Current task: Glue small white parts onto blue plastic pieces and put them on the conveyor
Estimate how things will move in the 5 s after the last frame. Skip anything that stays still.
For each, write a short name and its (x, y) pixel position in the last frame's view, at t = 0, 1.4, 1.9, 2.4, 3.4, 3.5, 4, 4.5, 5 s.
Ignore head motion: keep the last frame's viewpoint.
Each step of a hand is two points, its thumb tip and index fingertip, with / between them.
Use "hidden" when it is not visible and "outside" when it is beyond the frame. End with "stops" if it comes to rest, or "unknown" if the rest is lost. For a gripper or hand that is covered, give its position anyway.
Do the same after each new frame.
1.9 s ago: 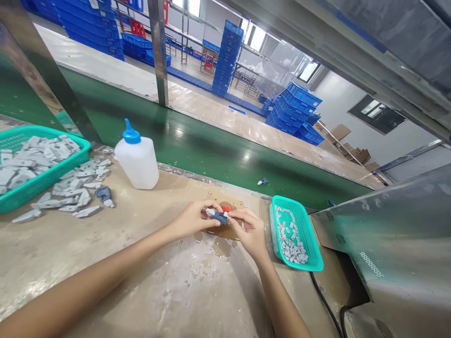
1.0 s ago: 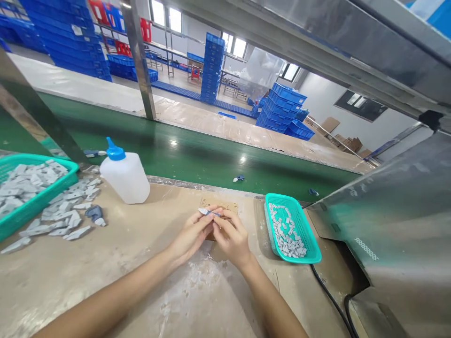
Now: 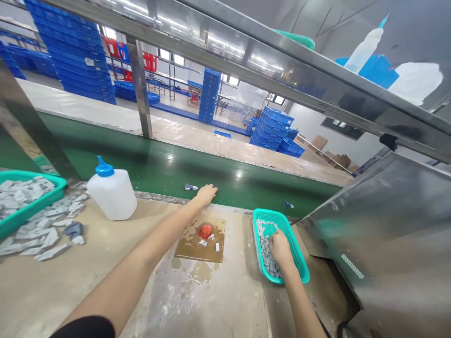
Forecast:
blue plastic piece with white tip: hidden (165, 213) (164, 214) (160, 216) (152, 219) (156, 219) (185, 209) (135, 194) (59, 170)
blue plastic piece with white tip: (289, 204) (289, 204) (289, 204) (289, 204) (289, 204) (289, 204) (289, 204) (289, 204) (203, 193)
left hand: (216, 194)/(219, 189) (192, 215)/(189, 211) (191, 216)/(191, 206) (193, 215)/(195, 207) (202, 219)/(203, 213) (203, 219)/(204, 211) (200, 208)/(199, 200) (200, 189)/(208, 180) (204, 195)/(208, 190)
right hand: (275, 242)/(269, 246) (211, 230)/(207, 232) (211, 231)/(207, 236) (212, 228)/(207, 231) (203, 230)/(196, 226) (207, 229)/(200, 225) (273, 251)/(269, 244) (274, 249)/(267, 249) (276, 244)/(271, 239)

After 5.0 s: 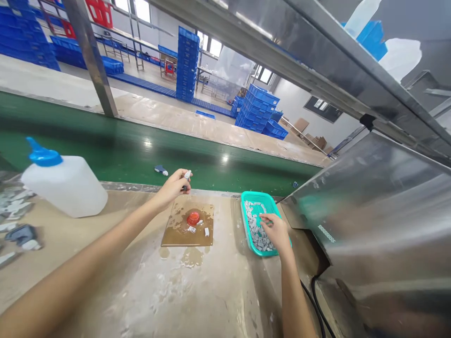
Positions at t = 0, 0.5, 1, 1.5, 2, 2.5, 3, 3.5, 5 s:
blue plastic piece with white tip: (186, 179) (153, 219) (140, 233) (116, 220) (108, 214) (93, 216) (75, 230) (81, 231) (165, 169)
small white part: hidden hidden (195, 228) (196, 218) (196, 216) (195, 216) (192, 210) (189, 210) hidden
left hand: (187, 182)/(193, 176) (193, 218)/(192, 216) (199, 227)/(200, 231) (184, 207)/(187, 202) (178, 201)/(180, 195) (180, 205)/(180, 195) (186, 215)/(185, 205) (187, 214)/(188, 204) (160, 174)/(153, 170)
right hand: (263, 223)/(258, 219) (256, 225)/(250, 220) (201, 230)/(193, 231) (202, 218)/(196, 223) (201, 219)/(193, 223) (202, 218)/(193, 222) (195, 215)/(190, 212) (194, 217)/(186, 215) (267, 260)/(256, 260)

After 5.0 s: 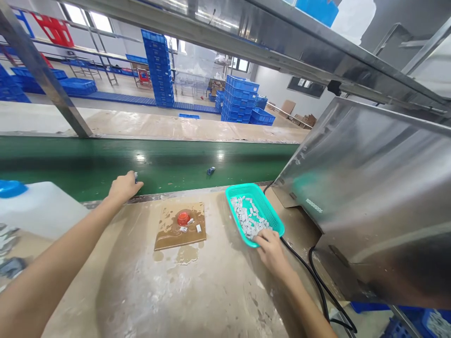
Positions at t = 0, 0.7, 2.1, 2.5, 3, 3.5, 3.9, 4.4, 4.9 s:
blue plastic piece with white tip: (135, 176) outside outside outside outside outside outside hidden hidden
blue plastic piece with white tip: (211, 171) (211, 171) (138, 220) (144, 218) (148, 210) (146, 211) (149, 216) (152, 218) (150, 213)
small white part: hidden hidden hidden (182, 218) (185, 215) (183, 216) (175, 211) (172, 215) hidden
left hand: (142, 183)/(135, 180) (195, 178)/(198, 167) (170, 220)/(163, 220) (160, 215)/(161, 201) (162, 210)/(164, 202) (161, 214)/(163, 203) (166, 217)/(167, 211) (167, 219)/(171, 213) (169, 213)/(171, 206)
right hand: (260, 242)/(250, 244) (255, 218)/(250, 215) (173, 223)/(165, 228) (187, 216)/(182, 222) (191, 216)/(185, 224) (189, 216)/(184, 223) (181, 213)/(175, 213) (177, 219)/(170, 220) (174, 225)/(163, 219)

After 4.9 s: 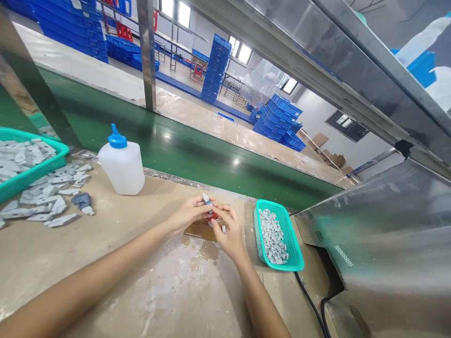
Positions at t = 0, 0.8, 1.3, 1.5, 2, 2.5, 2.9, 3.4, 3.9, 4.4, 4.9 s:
blue plastic piece with white tip: (208, 202) (198, 178) (189, 170) (194, 168) (194, 168) (194, 168) (194, 168) (194, 168) hidden hidden hidden
left hand: (216, 207)/(216, 200) (205, 184)/(203, 174) (195, 170)/(198, 168) (220, 182)/(221, 185) (239, 252)/(236, 278) (240, 258)/(243, 287) (241, 259)/(248, 279) (252, 257)/(241, 261) (253, 265)/(239, 262) (252, 284)/(234, 263) (253, 294)/(235, 264)
right hand: (216, 219)/(211, 210) (281, 209)/(278, 204) (265, 213)/(258, 211) (265, 213)/(259, 211) (251, 259)/(261, 265) (255, 264)/(260, 274) (257, 261)/(258, 273) (254, 262)/(274, 273) (259, 270)/(281, 281) (255, 277)/(273, 292) (255, 280)/(267, 292)

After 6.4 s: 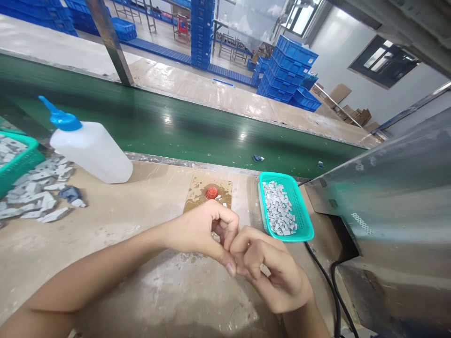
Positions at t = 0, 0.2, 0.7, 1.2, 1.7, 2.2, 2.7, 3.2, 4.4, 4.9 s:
blue plastic piece with white tip: (259, 159) (259, 159) (259, 159) (259, 159) (259, 159) (259, 159) (202, 150) (201, 204) (166, 187) (184, 178)
small white part: hidden hidden hidden hidden hidden hidden hidden (241, 217) (213, 190) (214, 192)
left hand: (241, 288)/(223, 248) (239, 281)/(221, 249) (235, 251)/(220, 243) (238, 245)/(219, 246) (239, 245)/(223, 252) (240, 219)/(225, 224) (204, 155)/(205, 152) (222, 213)/(222, 207) (195, 180)/(189, 186) (190, 182)/(195, 172)
right hand: (243, 264)/(264, 290) (242, 264)/(265, 286) (249, 257)/(260, 275) (248, 251)/(260, 270) (251, 252)/(263, 269) (259, 237)/(262, 248) (276, 213)/(269, 207) (243, 219)/(245, 207) (219, 193)/(214, 196) (219, 192)/(213, 196)

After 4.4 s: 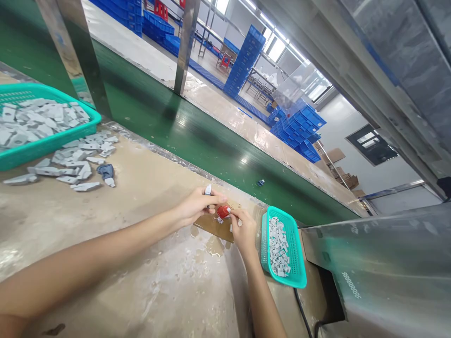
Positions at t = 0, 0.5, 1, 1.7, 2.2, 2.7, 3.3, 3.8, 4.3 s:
blue plastic piece with white tip: (208, 196) (216, 192) (217, 194) (224, 200) (225, 203) (210, 159) (204, 151) stops
white glue bottle with blue nozzle: (200, 161) (200, 161) (200, 161) (200, 161) (200, 161) (200, 161) (200, 161) (209, 188) (227, 197)
small white part: (229, 209) (229, 210) (228, 211) (239, 206) (229, 206) hidden hidden hidden hidden
left hand: (230, 198)/(220, 201) (217, 196)/(224, 189) (223, 192)/(227, 191) (230, 208)/(227, 201) (231, 210)/(230, 204) (209, 166)/(211, 154) (163, 147)/(118, 94) (179, 186)/(189, 166) (193, 182)/(211, 186)
right hand: (234, 213)/(227, 214) (234, 213)/(226, 214) (233, 214)/(225, 214) (242, 211)/(239, 208) (231, 216)/(226, 209) (273, 241)/(268, 229) (274, 251)/(269, 247) stops

